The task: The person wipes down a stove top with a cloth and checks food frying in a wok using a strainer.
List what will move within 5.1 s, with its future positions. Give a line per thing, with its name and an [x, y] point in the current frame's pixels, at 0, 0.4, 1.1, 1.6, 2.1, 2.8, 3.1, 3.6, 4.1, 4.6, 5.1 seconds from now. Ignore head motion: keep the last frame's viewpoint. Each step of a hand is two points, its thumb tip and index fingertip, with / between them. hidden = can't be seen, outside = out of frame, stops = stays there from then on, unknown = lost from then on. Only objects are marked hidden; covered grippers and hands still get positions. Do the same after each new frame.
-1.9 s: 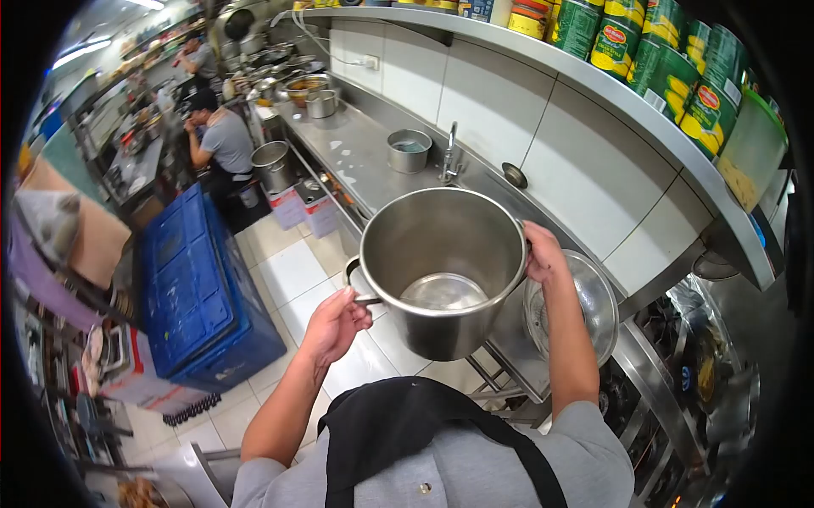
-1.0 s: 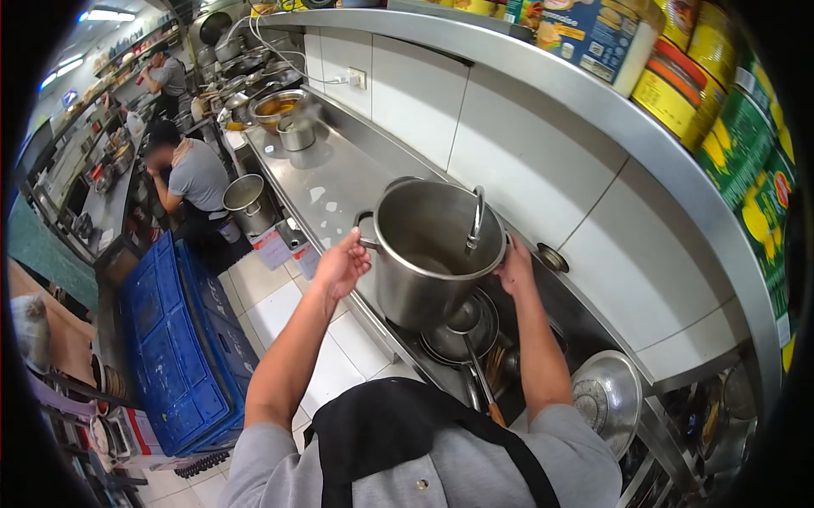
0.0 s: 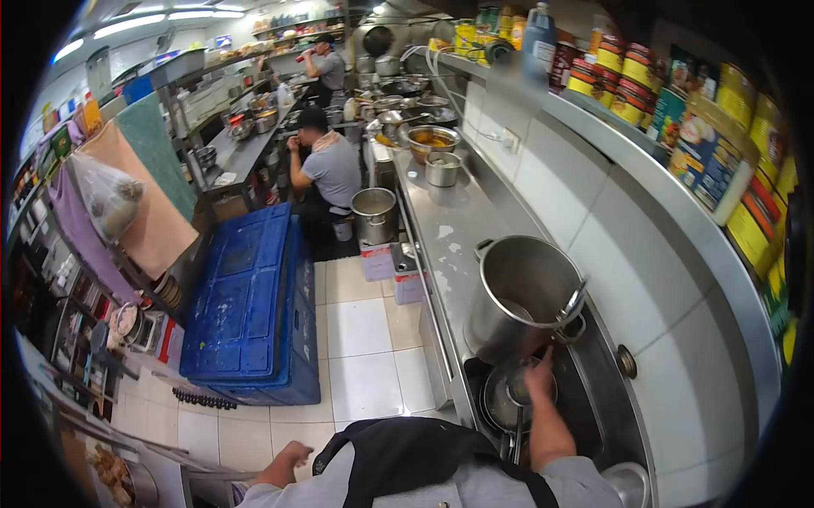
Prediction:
left hand: [314, 451]/[308, 458] [360, 432]/[354, 430] outside outside outside outside outside outside outside outside outside
right hand: [536, 363]/[552, 348] [438, 488]/[441, 478] outside unknown

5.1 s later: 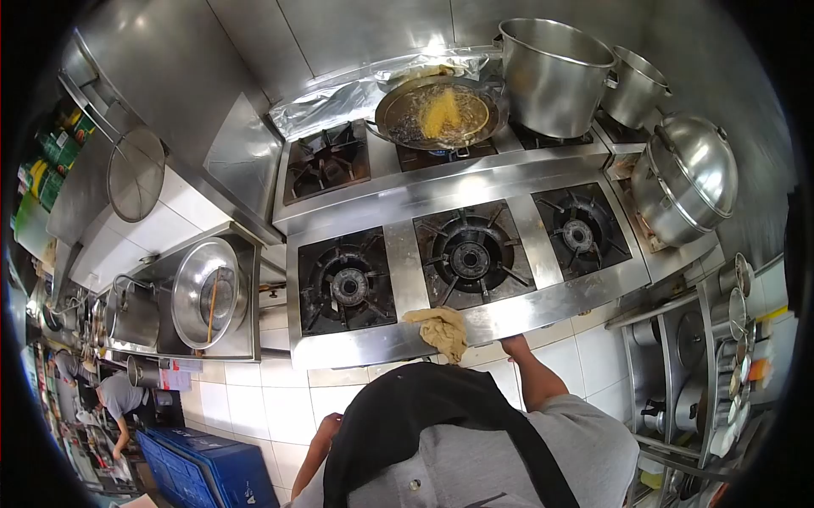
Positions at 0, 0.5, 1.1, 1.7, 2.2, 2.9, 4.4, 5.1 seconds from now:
long-handled mesh strainer: [455, 117] [455, 117] [458, 113] [469, 88] [433, 85] [428, 93] [419, 90] [424, 103]
left hand: [346, 417]/[344, 416] [347, 424]/[348, 425] [349, 440]/[349, 441] [341, 420]/[342, 419] [345, 437]/[345, 436] stops
right hand: [499, 337]/[504, 332] [479, 228]/[466, 239] [458, 146]/[460, 144] [494, 145]/[493, 149] [459, 148]/[461, 152] [447, 158]/[450, 161] [454, 166]/[456, 174] [463, 163]/[463, 169]

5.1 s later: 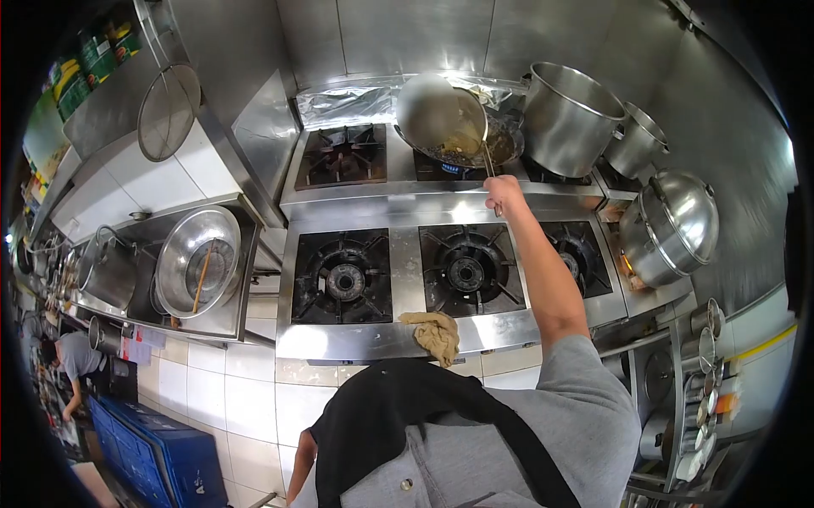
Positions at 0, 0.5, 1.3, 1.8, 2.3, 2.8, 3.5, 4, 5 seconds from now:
long-handled mesh strainer: [453, 121] [453, 131] [439, 101] [460, 122] [458, 132] [451, 133] [501, 87] [493, 109] outside
dark clump of fried scraps: hidden hidden hidden hidden [437, 146] [426, 140] [477, 87] [509, 282] outside
left hand: [321, 433]/[323, 431] [319, 425]/[322, 426] [322, 423]/[325, 421] [328, 439]/[326, 435] [345, 438]/[344, 435] [340, 441]/[340, 441] [462, 473]/[460, 475] [475, 491]/[479, 494] outside
right hand: [488, 180]/[487, 185] [474, 177]/[472, 176] [478, 174]/[478, 177] [486, 178]/[492, 180] [482, 178]/[485, 176] [470, 170]/[466, 168] [522, 128]/[519, 123] [514, 135]/[514, 133] outside

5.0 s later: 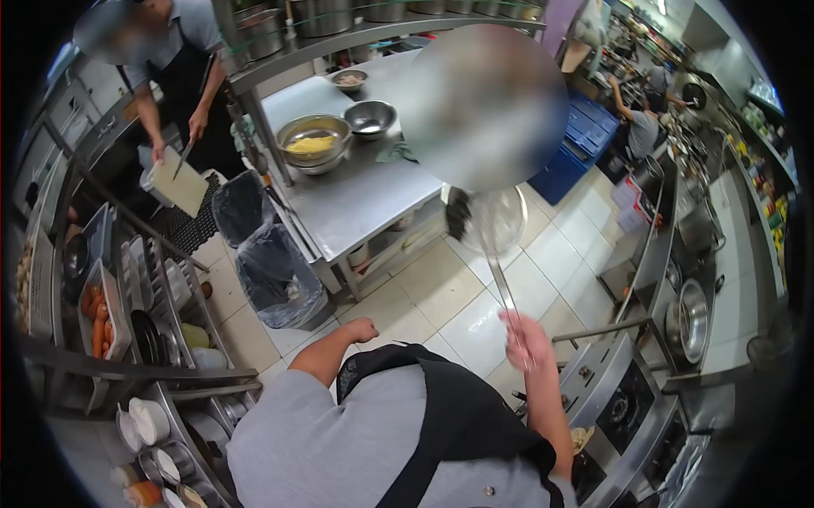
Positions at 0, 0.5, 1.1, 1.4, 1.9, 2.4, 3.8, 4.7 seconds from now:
long-handled mesh strainer: [485, 216] [310, 104] [457, 138] [657, 247] [701, 326] [706, 341] outside outside
dark clump of fried scraps: [458, 213] [313, 130] hidden hidden hidden hidden hidden hidden
left hand: [378, 333]/[371, 334] [315, 379]/[322, 372] [342, 337]/[339, 342] [392, 319]/[388, 320] [488, 326]/[486, 321] [544, 305]/[541, 302] [567, 326]/[562, 324] [563, 314]/[560, 310]
right hand: [518, 315]/[503, 318] [358, 182]/[360, 191] [479, 224]/[473, 227] [629, 296]/[625, 297] [687, 342]/[687, 342] [693, 352]/[692, 354] outside outside

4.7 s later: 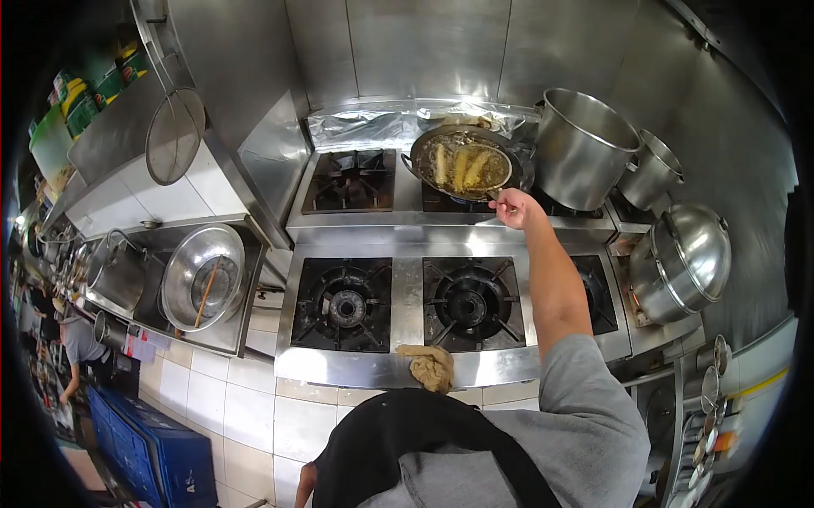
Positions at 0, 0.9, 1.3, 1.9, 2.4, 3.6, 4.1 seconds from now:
beige cleaning cloth: [430, 366] [427, 355] [598, 348] [591, 256] [496, 248] [280, 327] [396, 379]
left hand: [323, 463]/[320, 463] [332, 452]/[333, 453] [336, 429]/[335, 431] [351, 443]/[349, 447] [353, 416]/[354, 421] [274, 479]/[278, 482] [276, 442]/[279, 443]
right hand: [498, 201]/[494, 201] [420, 374]/[421, 367] [584, 346]/[590, 342] [599, 245]/[604, 240] [495, 251]/[497, 252] [274, 336]/[274, 333] [384, 390]/[384, 373]

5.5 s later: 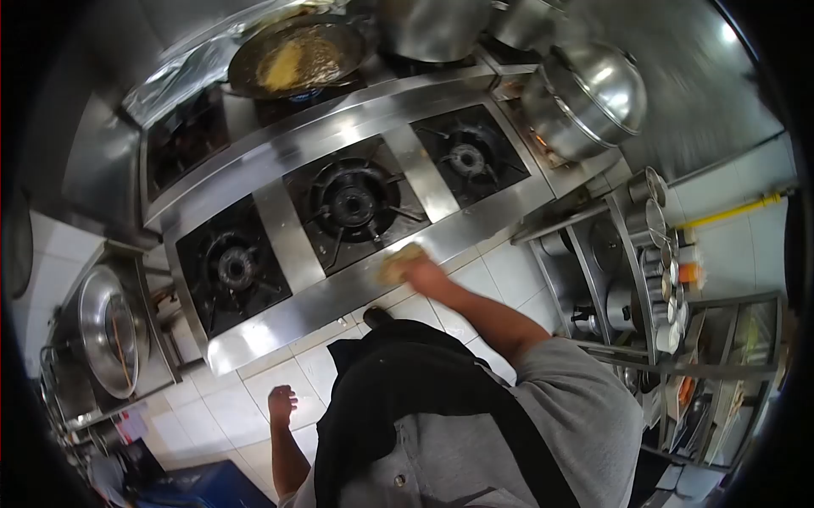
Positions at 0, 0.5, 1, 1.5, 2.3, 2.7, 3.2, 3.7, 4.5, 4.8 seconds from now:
beige cleaning cloth: [402, 264] [446, 89] [448, 70] [482, 65] [498, 98] [537, 186] [393, 271] [371, 279] hidden hidden
left hand: [287, 388]/[291, 388] [356, 398]/[361, 402] [385, 360]/[387, 362] [391, 374]/[389, 379] [389, 374]/[387, 379] [382, 369]/[382, 372] [373, 430]/[373, 427] [373, 444]/[375, 442] [294, 460]/[298, 460] [298, 469]/[304, 470]
right hand: [406, 275]/[401, 267] [447, 101]/[443, 88] [453, 77]/[453, 74] [479, 71]/[481, 72] [499, 103]/[499, 105] [535, 195]/[536, 188] [399, 283]/[387, 270] [376, 292]/[363, 276] [252, 367]/[247, 355] [238, 402]/[232, 394]

